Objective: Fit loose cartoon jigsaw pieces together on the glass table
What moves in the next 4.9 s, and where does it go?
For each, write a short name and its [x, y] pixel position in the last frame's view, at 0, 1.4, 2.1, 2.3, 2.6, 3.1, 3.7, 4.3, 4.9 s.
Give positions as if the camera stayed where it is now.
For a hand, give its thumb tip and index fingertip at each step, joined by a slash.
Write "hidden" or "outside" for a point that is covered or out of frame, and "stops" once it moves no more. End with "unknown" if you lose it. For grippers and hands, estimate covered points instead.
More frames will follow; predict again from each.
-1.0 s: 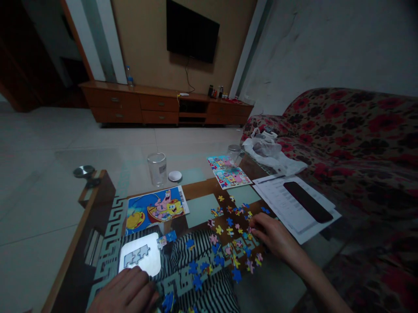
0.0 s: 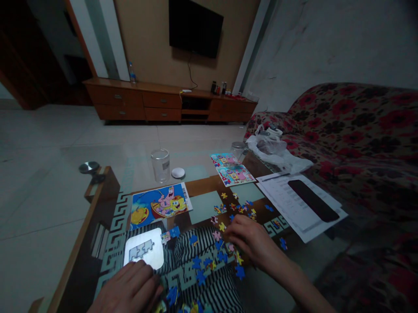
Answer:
blue jigsaw piece: hidden [167, 237] [147, 243] [147, 242] [148, 240] hidden hidden [148, 243] [148, 245]
right hand: [231, 236]/[226, 240] [179, 232]/[173, 239] [157, 231]/[148, 237] [157, 230]/[149, 236] [158, 229]/[150, 234] [170, 242]/[166, 232] [169, 237]/[168, 233] [167, 239]/[164, 233] [156, 243]/[156, 244]

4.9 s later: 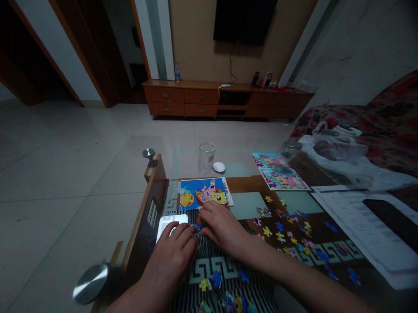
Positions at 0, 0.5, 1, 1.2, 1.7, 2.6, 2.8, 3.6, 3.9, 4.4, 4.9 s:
blue jigsaw piece: [199, 229] [240, 224] [245, 227] [245, 229] hidden hidden hidden hidden hidden hidden hidden
left hand: [194, 242]/[200, 243] [202, 264]/[201, 267] [201, 270]/[202, 276] [200, 266]/[199, 267] [188, 231]/[190, 227] [188, 230]/[190, 228] [187, 231]/[188, 222] [183, 233]/[181, 227] [183, 233]/[180, 227] [180, 231]/[179, 228] [179, 222]/[178, 224]
right hand: [202, 229]/[203, 230] [242, 221]/[240, 225] [247, 219]/[243, 222] [248, 220]/[244, 223] [223, 228]/[216, 226] [217, 228]/[210, 226] [226, 226]/[217, 223] [222, 228]/[217, 225] [223, 227]/[219, 225] [223, 228]/[218, 225] [242, 210]/[238, 213]

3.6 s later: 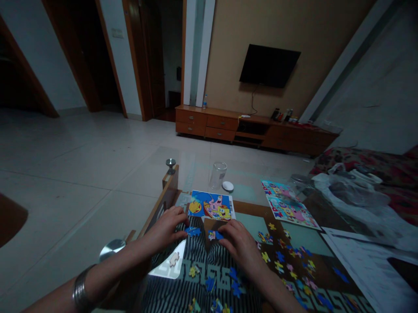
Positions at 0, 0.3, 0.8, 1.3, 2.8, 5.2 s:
left hand: [187, 235]/[187, 229] [187, 235]/[186, 229] [185, 232]/[185, 230] [187, 223]/[185, 225] [196, 257]/[203, 263] [221, 279]/[220, 256]
right hand: [222, 240]/[218, 236] [223, 240]/[219, 236] [223, 239]/[219, 236] [242, 225]/[238, 226] [343, 208]/[334, 215] [317, 215]/[311, 225]

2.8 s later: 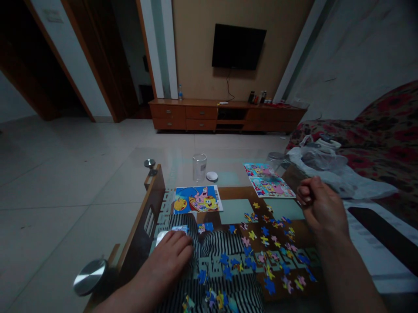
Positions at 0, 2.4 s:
left hand: [184, 254]/[193, 257] [212, 268]/[210, 246]
right hand: [310, 176]/[304, 184] [290, 188]/[286, 197]

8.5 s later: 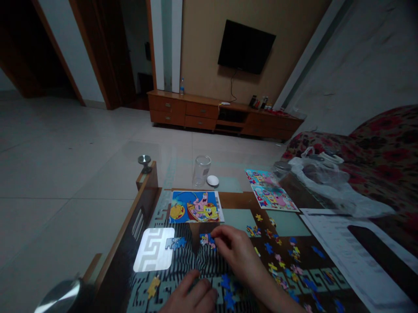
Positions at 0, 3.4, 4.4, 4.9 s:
pink and blue jigsaw piece: [212, 243] [214, 261] stops
pink patterned jigsaw piece: hidden [246, 242] [213, 237] [212, 236]
left hand: [217, 303]/[215, 298] [209, 286]/[205, 272] [212, 286]/[206, 271] [220, 304]/[210, 284]
right hand: [218, 240]/[211, 239] [252, 244]/[247, 242] [219, 237]/[213, 236] [215, 237]/[214, 237]

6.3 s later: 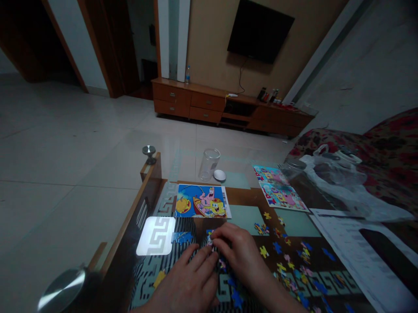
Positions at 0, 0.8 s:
right hand: [217, 240]/[211, 243] [217, 237]/[212, 232]

